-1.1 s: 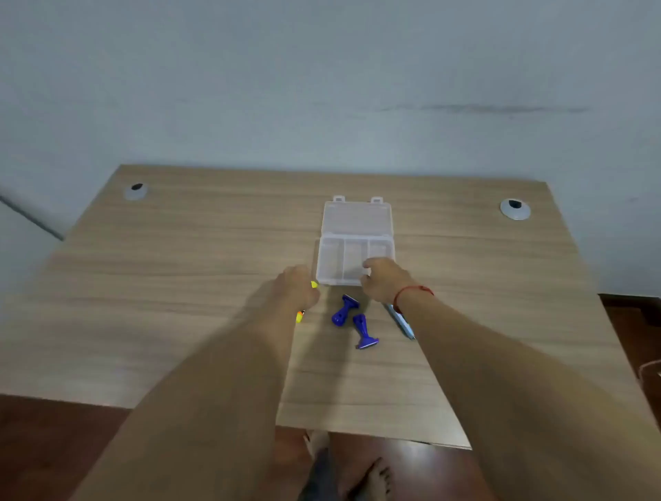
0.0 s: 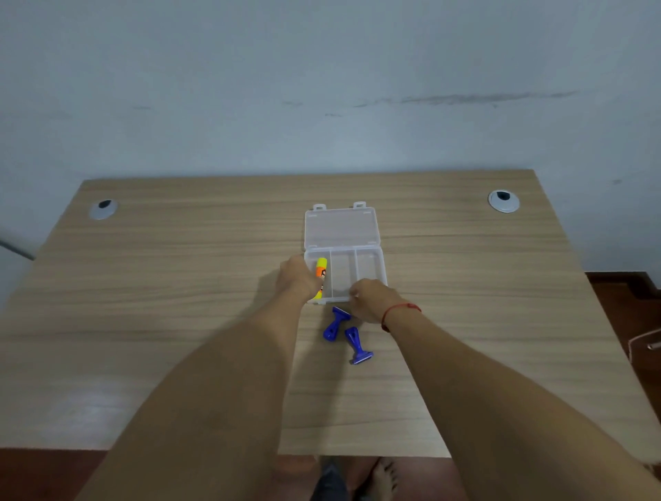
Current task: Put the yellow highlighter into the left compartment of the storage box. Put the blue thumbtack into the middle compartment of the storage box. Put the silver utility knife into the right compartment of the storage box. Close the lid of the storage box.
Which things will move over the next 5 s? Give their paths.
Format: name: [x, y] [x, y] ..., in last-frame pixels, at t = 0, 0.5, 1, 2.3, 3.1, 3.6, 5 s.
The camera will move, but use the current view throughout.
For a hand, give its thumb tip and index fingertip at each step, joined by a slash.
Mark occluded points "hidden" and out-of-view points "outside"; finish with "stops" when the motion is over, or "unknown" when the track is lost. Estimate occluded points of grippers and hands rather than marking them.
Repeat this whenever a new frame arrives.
blue thumbtack-shaped stamp: [336, 324] [338, 317] [335, 312] [339, 269] stops
blue thumbtack-shaped stamp: [357, 346] [356, 344] [358, 329] [349, 277] [349, 284] stops
silver-blue utility knife: [397, 324] [397, 324] [397, 324] [397, 324] [389, 316] [391, 281] [368, 278]
clear plastic storage box with hinged lid: [344, 254] [344, 254] [344, 254] [344, 254] [344, 254] [344, 254] [349, 272]
left hand: [322, 275]/[308, 273] [338, 322]/[330, 328] [334, 320]/[331, 322] [337, 264]/[333, 265] [342, 286]/[308, 264] [340, 289]/[310, 265] [319, 223]/[312, 249]
right hand: [353, 302]/[354, 297] [357, 341]/[367, 337] [360, 335]/[367, 332] [352, 273]/[362, 269] [385, 322]/[397, 310] [383, 282]/[396, 272] [368, 227]/[374, 246]

